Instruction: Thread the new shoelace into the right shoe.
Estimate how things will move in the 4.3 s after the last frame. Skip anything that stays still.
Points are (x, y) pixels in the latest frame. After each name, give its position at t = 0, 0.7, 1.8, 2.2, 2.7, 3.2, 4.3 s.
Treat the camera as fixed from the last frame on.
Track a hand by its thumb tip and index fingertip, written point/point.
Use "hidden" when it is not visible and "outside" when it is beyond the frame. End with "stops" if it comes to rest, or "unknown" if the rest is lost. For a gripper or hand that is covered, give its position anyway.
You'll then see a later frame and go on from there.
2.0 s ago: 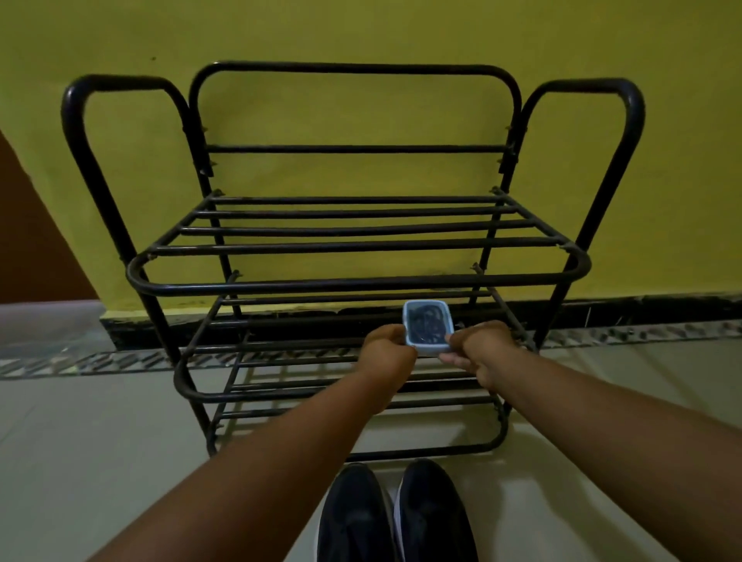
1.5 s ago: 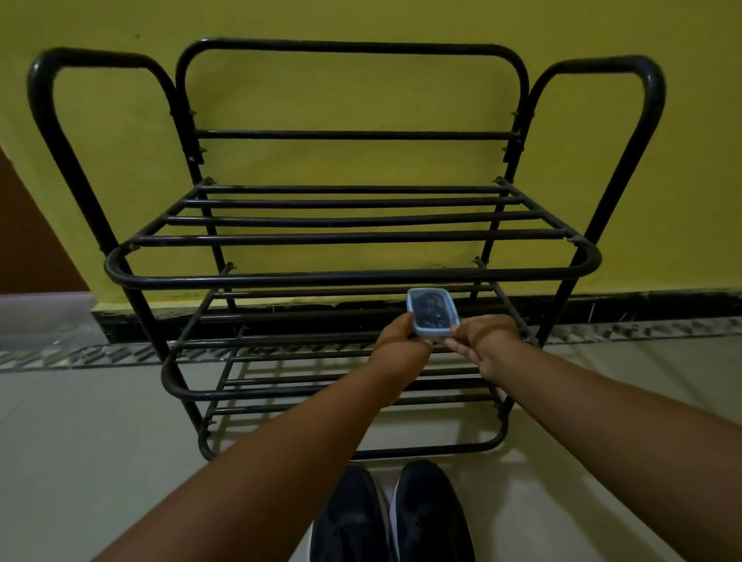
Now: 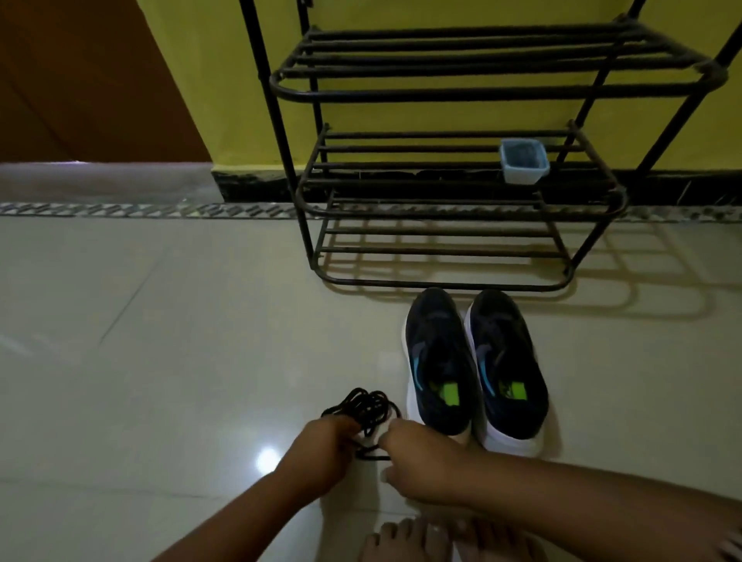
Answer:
black shoelace: (371, 417) (360, 419) (444, 370) (453, 366) (455, 380) (487, 362) (537, 396)
black shoelace: (357, 406) (342, 408) (373, 434) (375, 396) stops
left hand: (338, 446)/(359, 435) (355, 436)/(356, 443) (389, 385)/(391, 402) (371, 376)/(375, 387) (420, 389)/(420, 408) (368, 374)/(360, 391) (433, 405)/(455, 396)
right hand: (385, 463)/(390, 451) (367, 441)/(372, 434) (528, 292)/(518, 284) (566, 299)/(557, 289) (484, 376)/(484, 387) (627, 354)/(622, 361) (574, 354)/(562, 339)

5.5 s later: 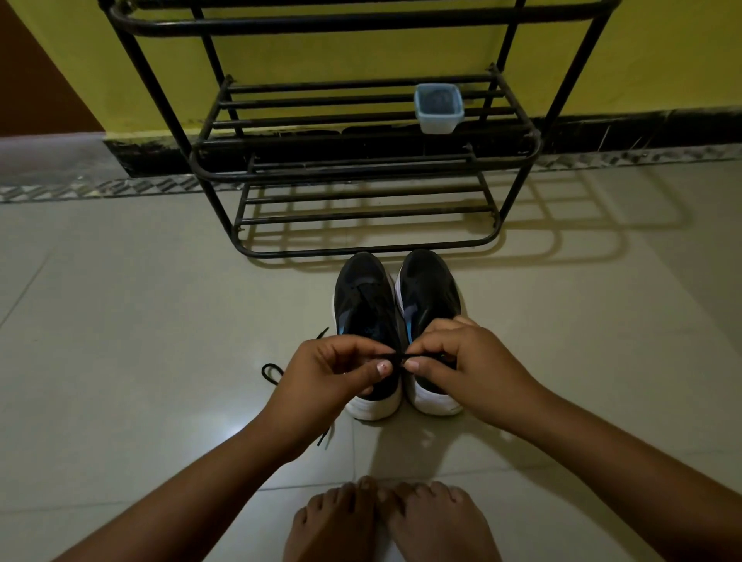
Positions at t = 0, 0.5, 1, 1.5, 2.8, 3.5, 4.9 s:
black shoelace: (398, 358) (397, 363) (394, 368) (398, 357) (397, 363) (391, 335) (360, 289)
black sneaker with white sole (right foot): (430, 313) (430, 313) (430, 313) (430, 313) (430, 313) (430, 313) (431, 332)
left hand: (386, 366)/(395, 352) (382, 368)/(389, 352) (383, 368)/(389, 358) (366, 347)/(371, 358) (380, 331)/(380, 353) (292, 324)/(299, 341) (367, 291)/(372, 283)
right hand: (401, 359)/(395, 360) (406, 365)/(394, 360) (395, 365)/(392, 376) (421, 353)/(421, 375) (403, 355)/(398, 371) (477, 322)/(473, 329) (399, 425)/(378, 390)

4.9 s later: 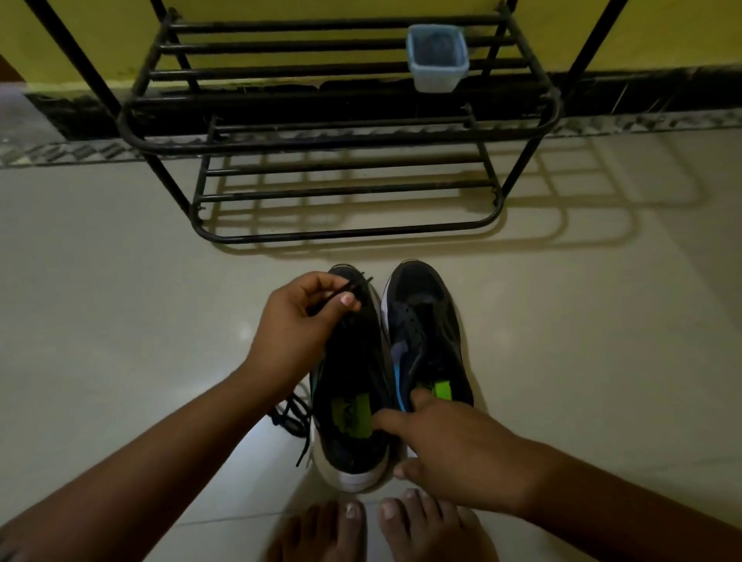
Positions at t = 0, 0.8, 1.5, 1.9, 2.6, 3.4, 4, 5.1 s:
black shoelace: (339, 294) (394, 309) (400, 312) (406, 313) (404, 312) (392, 282) (395, 292) (426, 315)
black sneaker with white sole (right foot): (425, 353) (433, 365) (434, 365) (434, 366) (432, 365) (434, 362) (437, 361) (445, 358)
left hand: (347, 297)/(354, 287) (398, 307)/(399, 307) (403, 313)/(405, 314) (406, 315)/(406, 316) (403, 313)/(400, 312) (387, 281)/(398, 286) (410, 293)/(415, 299) (429, 312)/(433, 310)
right hand: (387, 458)/(362, 413) (425, 336)/(420, 336) (422, 335)/(407, 320) (414, 316)/(412, 312) (415, 313)/(414, 310) (428, 301)/(435, 309) (414, 332)/(436, 327) (452, 338)/(445, 336)

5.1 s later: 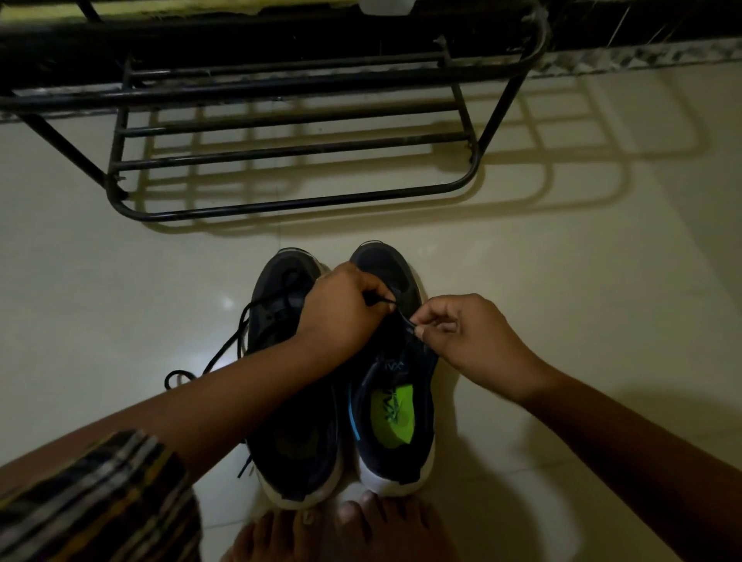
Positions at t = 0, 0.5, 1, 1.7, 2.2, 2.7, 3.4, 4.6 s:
black shoelace: (386, 300) (389, 298) (393, 289) (399, 269) (425, 242) hidden hidden hidden
black sneaker with white sole (right foot): (392, 371) (383, 383) stops
left hand: (390, 297)/(394, 294) (391, 298)/(392, 297) (385, 292)/(387, 290) (331, 206)/(362, 215) outside unknown
right hand: (416, 326)/(407, 326) (404, 300)/(399, 299) (434, 280)/(424, 283) (409, 216)/(407, 236) unknown

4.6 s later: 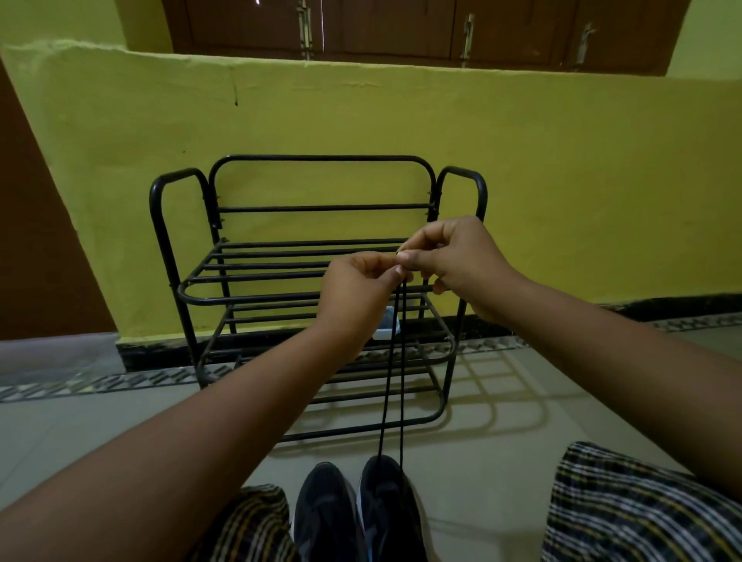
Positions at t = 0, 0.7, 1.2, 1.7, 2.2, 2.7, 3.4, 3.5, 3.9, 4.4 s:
black shoelace: (401, 377) (410, 385) (404, 391) (371, 440) (369, 450) stops
black sneaker with white sole (right foot): (391, 512) (391, 512) (391, 512) (391, 512) (393, 528) (392, 538) (393, 545) (392, 541) (393, 540) (395, 547)
left hand: (400, 264)/(410, 259) (415, 269)/(417, 262) (344, 272)/(350, 276) (366, 468)/(356, 463) (371, 511)/(377, 512) (367, 515)/(378, 508) (371, 497)/(376, 506) (372, 495)/(376, 505) (338, 443)/(350, 447) (351, 451)/(363, 463)
right hand: (396, 252)/(398, 258) (414, 249)/(408, 251) (409, 269)/(405, 274) (402, 488)/(401, 485) (393, 496)/(388, 501) (385, 499)/(383, 506) (382, 499)/(380, 504) (385, 501)/(381, 497) (407, 537)/(421, 533) (401, 534)/(408, 530)

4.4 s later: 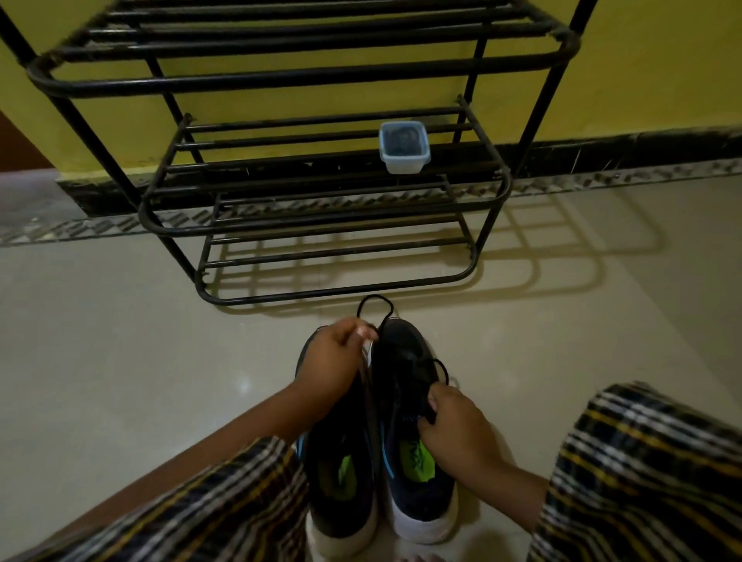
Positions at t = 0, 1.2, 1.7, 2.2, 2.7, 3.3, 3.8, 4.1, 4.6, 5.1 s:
black shoelace: (385, 320) (381, 324) (380, 364) (382, 363) (379, 369) (387, 369) (393, 373) (388, 365) (408, 374) (420, 377)
left hand: (358, 323)/(373, 337) (372, 365)/(374, 341) (374, 327)/(379, 355) (346, 335)/(357, 346) (300, 342)/(299, 351) (316, 350)/(307, 338) (393, 374)/(400, 372) (375, 372)/(383, 375) (400, 366)/(401, 371) (401, 364)/(403, 370)
right hand: (417, 406)/(426, 403) (415, 408)/(432, 411) (400, 396)/(414, 378) (416, 357)/(412, 378) (447, 378)/(438, 383) (463, 363)/(445, 365) (400, 370)/(408, 354) (416, 389)/(425, 381) (425, 400)/(416, 391) (443, 390)/(422, 392)

